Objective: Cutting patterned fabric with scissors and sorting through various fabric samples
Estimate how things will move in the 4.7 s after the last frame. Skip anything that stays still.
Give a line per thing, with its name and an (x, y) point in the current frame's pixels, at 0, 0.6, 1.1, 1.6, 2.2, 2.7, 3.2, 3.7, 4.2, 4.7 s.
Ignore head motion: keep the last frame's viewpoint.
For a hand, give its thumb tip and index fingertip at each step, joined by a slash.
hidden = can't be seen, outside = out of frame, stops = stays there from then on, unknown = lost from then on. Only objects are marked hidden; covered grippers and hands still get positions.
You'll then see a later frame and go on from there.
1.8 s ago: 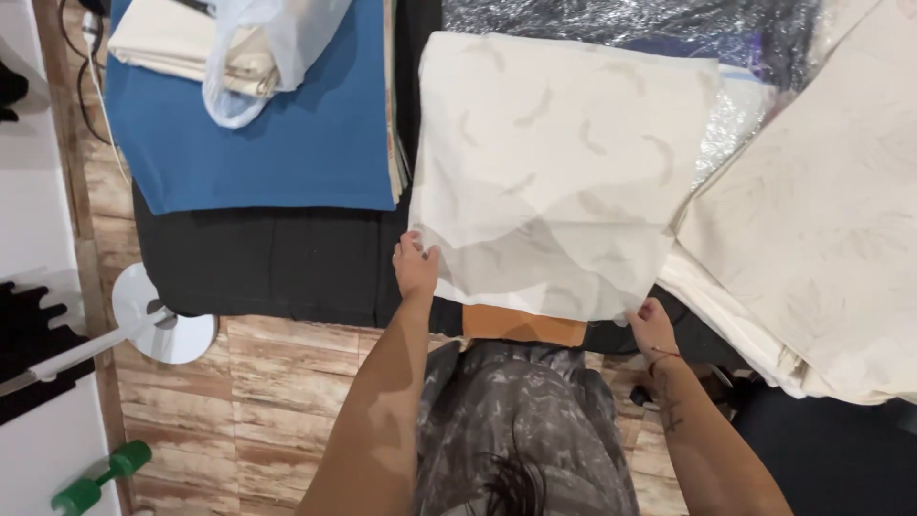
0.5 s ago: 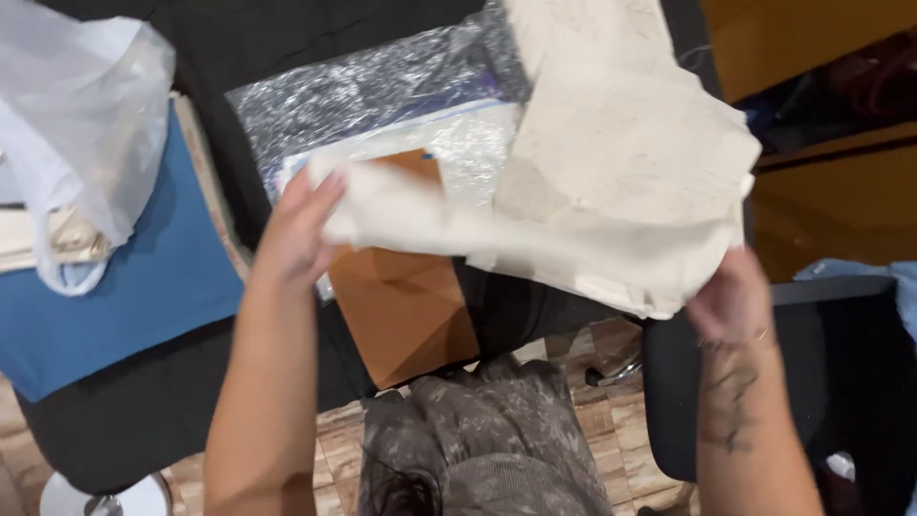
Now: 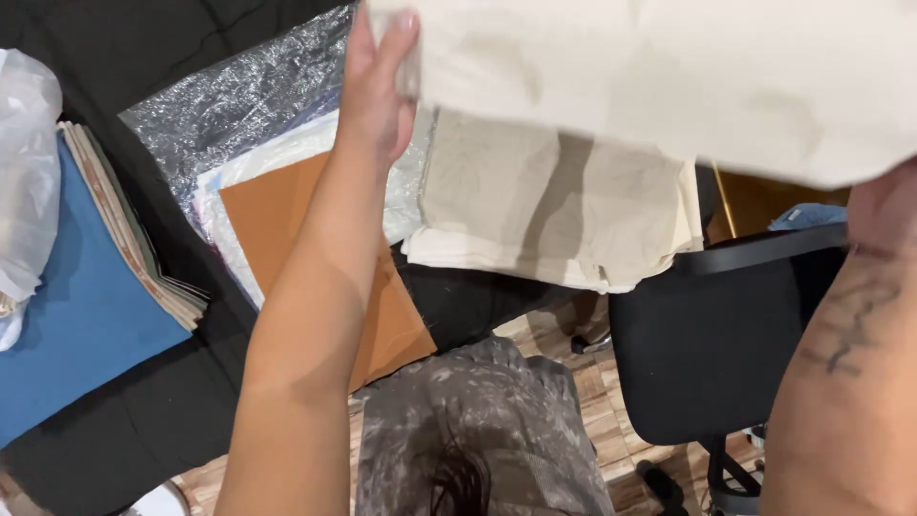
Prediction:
cream feather-patterned fabric: (645, 72) (558, 141) (548, 153) stops
stack of orange and blue fabric squares: (294, 236) (294, 236) (294, 236) (253, 266) (232, 278) (255, 286) (201, 316) (172, 320) (239, 292) (264, 276)
left hand: (410, 21)/outside (435, 209)/(426, 209) (389, 293)/(367, 271) (397, 338)/(376, 313) (359, 333)/(361, 329) (276, 369)/(279, 357) (231, 393)/(237, 398) (316, 361)/(313, 350) (303, 387)/(284, 352) (380, 355)/(392, 340)
right hand: (875, 146)/(872, 106) (647, 263)/(653, 235) (525, 275)/(525, 256) (387, 320)/(389, 326) (369, 344)/(372, 340) (425, 336)/(425, 338) (378, 344)/(389, 338) (370, 339)/(375, 315) (431, 327)/(442, 321) (432, 334)/(441, 332)

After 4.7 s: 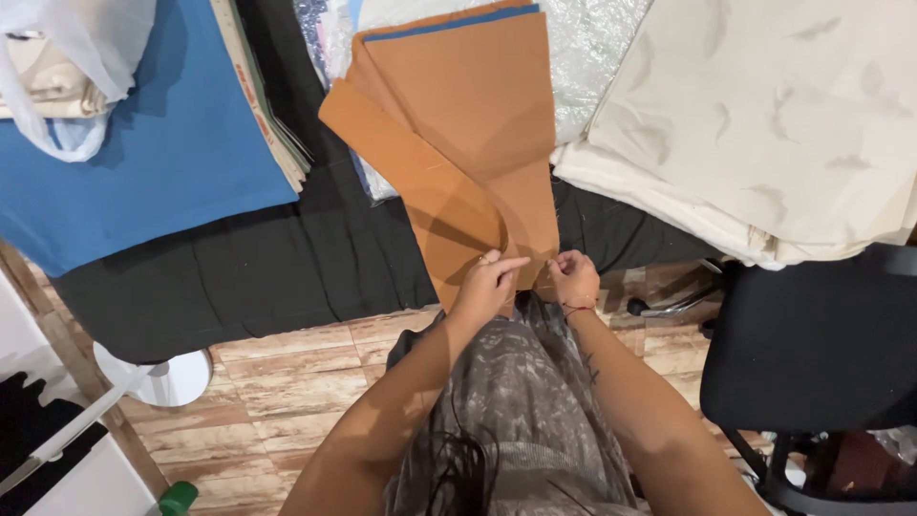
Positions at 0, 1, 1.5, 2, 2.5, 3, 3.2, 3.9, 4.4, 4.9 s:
stack of orange and blue fabric squares: (458, 151) (461, 151) (536, 327) outside outside (820, 56) (838, 52) (835, 56) (828, 56) (826, 61)
left hand: (512, 274)/(530, 262) (453, 262)/(454, 270) (173, 335)/(201, 291) (780, 4)/outside (771, 11)/outside (611, 124)/(587, 105) (605, 136)/(593, 98) (602, 138)/(619, 88) (620, 131)/(630, 85) (607, 138)/(606, 105)
right hand: (547, 263)/(558, 264) (512, 249)/(536, 261) (820, 364)/(797, 307) outside outside (840, 225)/(891, 216) (729, 168)/(730, 158) (691, 129)/(681, 133) (623, 143)/(627, 126) (679, 127)/(688, 120)

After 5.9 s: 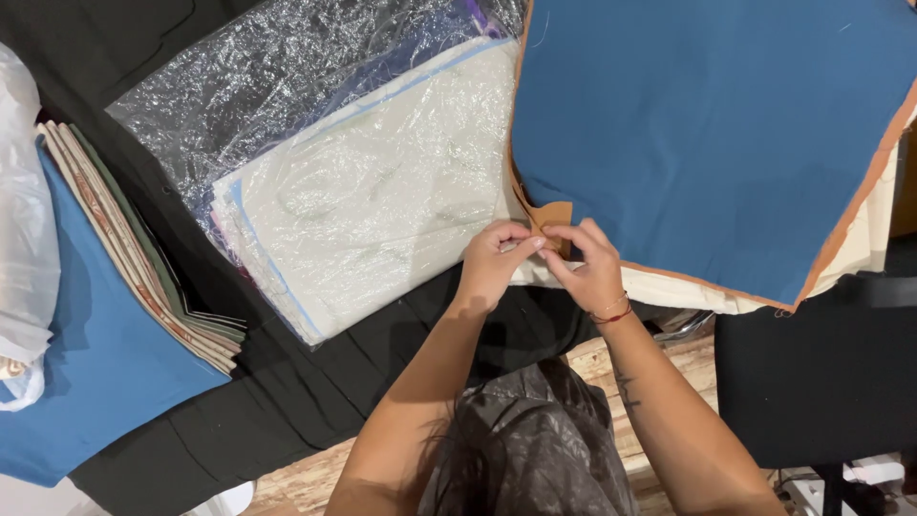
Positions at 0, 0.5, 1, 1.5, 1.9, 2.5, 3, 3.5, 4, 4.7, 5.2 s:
cream feather-patterned fabric: hidden hidden hidden hidden hidden (561, 172) (538, 208) (550, 225) (584, 215) (717, 387) outside
stack of orange and blue fabric squares: (695, 129) (691, 131) (695, 132) (700, 132) (707, 130) (727, 125) (711, 128) (715, 127) (713, 127) (694, 116) outside
left hand: (544, 240)/(535, 234) (553, 245)/(526, 211) (530, 233)/(530, 227) (532, 237)/(529, 229) (527, 245)/(524, 239) (505, 241)/(491, 220) (550, 238)/(541, 237) (546, 234)/(543, 243) (584, 225)/(554, 194) (613, 234)/(584, 220) outside
right hand: (538, 252)/(542, 230) (556, 233)/(553, 231) (572, 225)/(584, 226) (543, 251)/(558, 219) (626, 217)/(616, 229) (738, 192)/(750, 208) (559, 250)/(558, 222) (571, 253)/(564, 222) (604, 227)/(600, 261) (713, 273)/(707, 241) unknown

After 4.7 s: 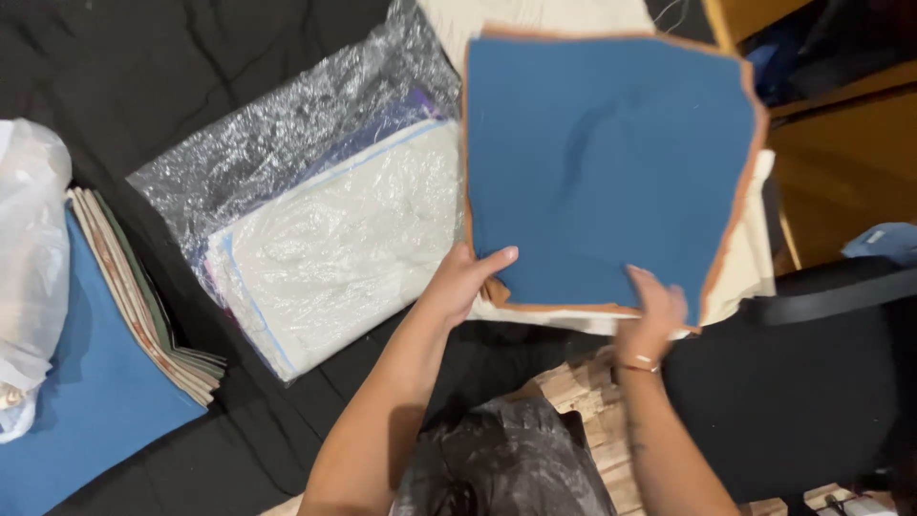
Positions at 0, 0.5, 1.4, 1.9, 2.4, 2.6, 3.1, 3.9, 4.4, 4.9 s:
cream feather-patterned fabric: (604, 368) outside hidden hidden hidden hidden hidden hidden hidden hidden
stack of orange and blue fabric squares: (602, 172) (590, 496) (270, 177) (265, 164) stops
bunch of narrow cream fabric strips: hidden (693, 227) (693, 227) (693, 227) (685, 219) (698, 229) (542, 319) (306, 273) stops
bunch of folded plain cream fabric sheets: hidden hidden hidden hidden hidden (743, 145) (743, 145) (710, 291) (488, 374) (483, 468)
left hand: (525, 255)/(509, 248) outside/(318, 470) (196, 333)/(184, 325) (365, 375)/(373, 366) (504, 338)/(508, 336) (562, 318)/(563, 311) (514, 343)/(485, 294) (464, 311)/(459, 290) (467, 401)/(511, 383) outside

